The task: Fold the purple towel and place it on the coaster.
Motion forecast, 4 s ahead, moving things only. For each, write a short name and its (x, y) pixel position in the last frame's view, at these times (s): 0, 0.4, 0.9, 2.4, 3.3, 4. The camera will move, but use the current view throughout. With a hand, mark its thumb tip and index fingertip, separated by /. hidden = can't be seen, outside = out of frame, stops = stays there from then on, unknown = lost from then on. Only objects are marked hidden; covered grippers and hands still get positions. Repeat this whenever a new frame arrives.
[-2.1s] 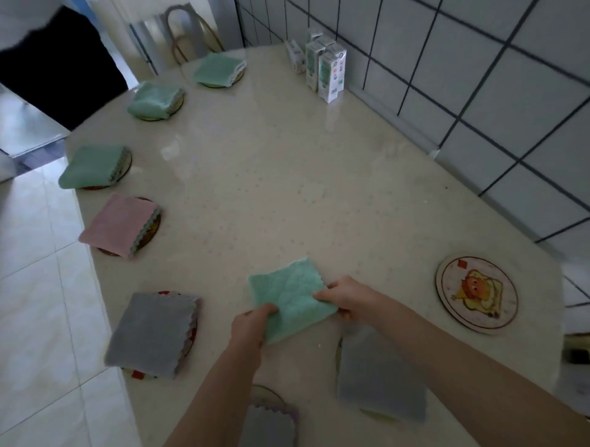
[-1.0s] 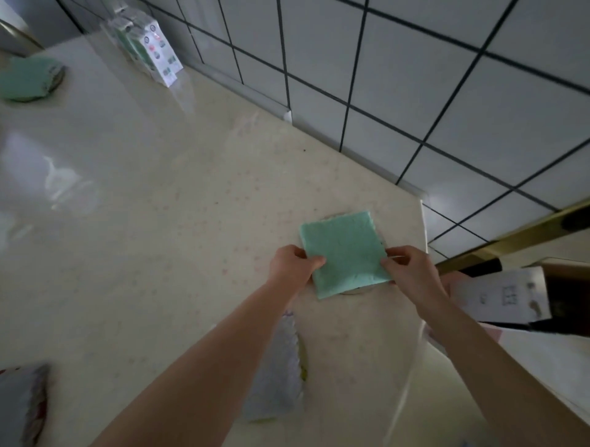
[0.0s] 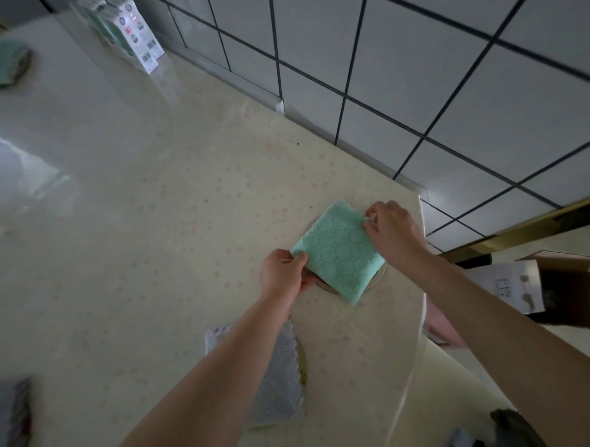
gray-purple towel: (272, 378) (272, 378) (260, 365) (259, 370) stops
left hand: (303, 255)/(301, 260) (289, 260)/(291, 263) (212, 362)/(209, 348) (218, 422)/(216, 427) outside outside
right hand: (366, 219)/(369, 214) (371, 240)/(375, 220) (304, 340)/(302, 319) (280, 341)/(279, 317) outside outside

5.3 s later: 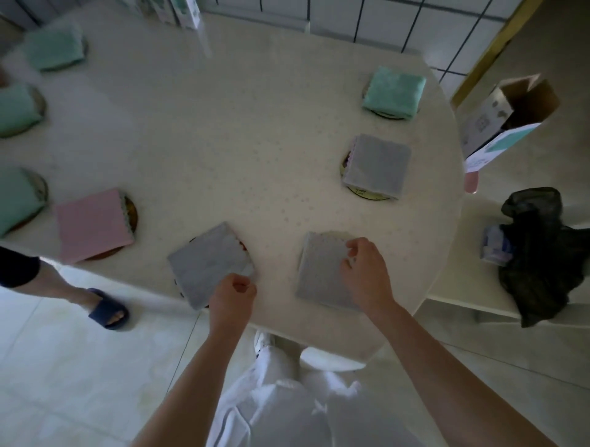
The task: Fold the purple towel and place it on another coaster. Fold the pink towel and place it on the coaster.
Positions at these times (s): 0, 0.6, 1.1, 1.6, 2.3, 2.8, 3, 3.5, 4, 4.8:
gray-purple towel: (210, 263) (207, 264) (210, 262) (215, 266) (222, 267) stops
left hand: (251, 285)/(249, 284) (185, 297)/(185, 296) (194, 283)/(193, 286) (182, 267)/(184, 263) (150, 266)/(147, 261) (62, 242)/(59, 234) (58, 245)/(59, 242) (64, 232)/(68, 233) (64, 222)/(69, 218) outside
right hand: (346, 258)/(347, 245) (242, 258)/(250, 256) (239, 257)/(247, 260) (229, 288)/(240, 287) (235, 263)/(241, 255) (136, 228)/(144, 223) (119, 219)/(132, 217) (108, 216)/(111, 220) (107, 238)/(116, 243) (64, 192)/(70, 189)

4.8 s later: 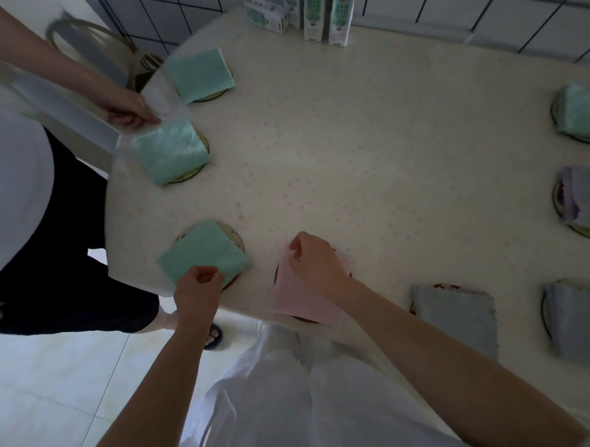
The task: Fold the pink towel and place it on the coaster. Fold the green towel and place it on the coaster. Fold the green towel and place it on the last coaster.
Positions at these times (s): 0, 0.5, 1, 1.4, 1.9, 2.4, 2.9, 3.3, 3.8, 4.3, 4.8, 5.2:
green towel: (203, 253) (204, 263) (205, 262) (197, 256) (214, 258) (219, 268) stops
left hand: (219, 274)/(217, 269) (190, 284)/(188, 280) (185, 274)/(183, 272) (170, 260)/(172, 253) (182, 250)/(181, 243) (152, 232)/(155, 226) (149, 182)/(146, 179) (156, 171)/(149, 175) (143, 159)/(143, 161) (148, 160)/(146, 160) (152, 117)/(155, 113) (180, 94)/(181, 91)
right hand: (295, 253)/(292, 247) (224, 240)/(233, 239) (220, 240)/(232, 250) (208, 256)/(214, 259) (218, 265)/(238, 259) (232, 227)/(244, 216) (193, 155)/(212, 147) (189, 143)/(198, 150) (187, 153)/(187, 147) (192, 167)/(198, 167) (225, 120)/(227, 120) (225, 72)/(238, 74)

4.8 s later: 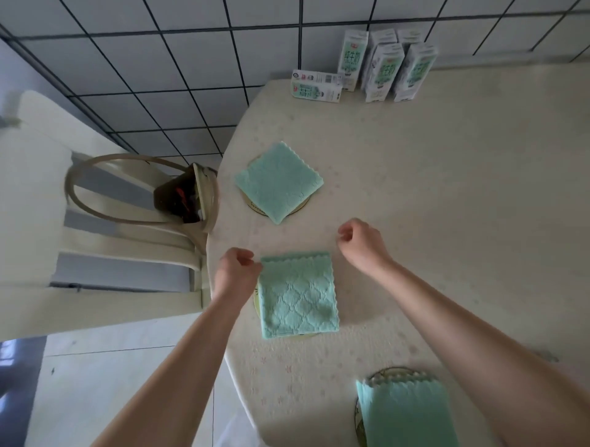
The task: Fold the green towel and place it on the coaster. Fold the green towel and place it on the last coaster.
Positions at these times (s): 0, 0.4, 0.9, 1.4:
left hand: (255, 262)/(251, 252) (270, 218)/(270, 214) (260, 188)/(251, 185) (255, 189)/(244, 189)
right hand: (344, 236)/(340, 232) (314, 174)/(319, 168) (305, 175)/(302, 174) (308, 192)/(309, 190)

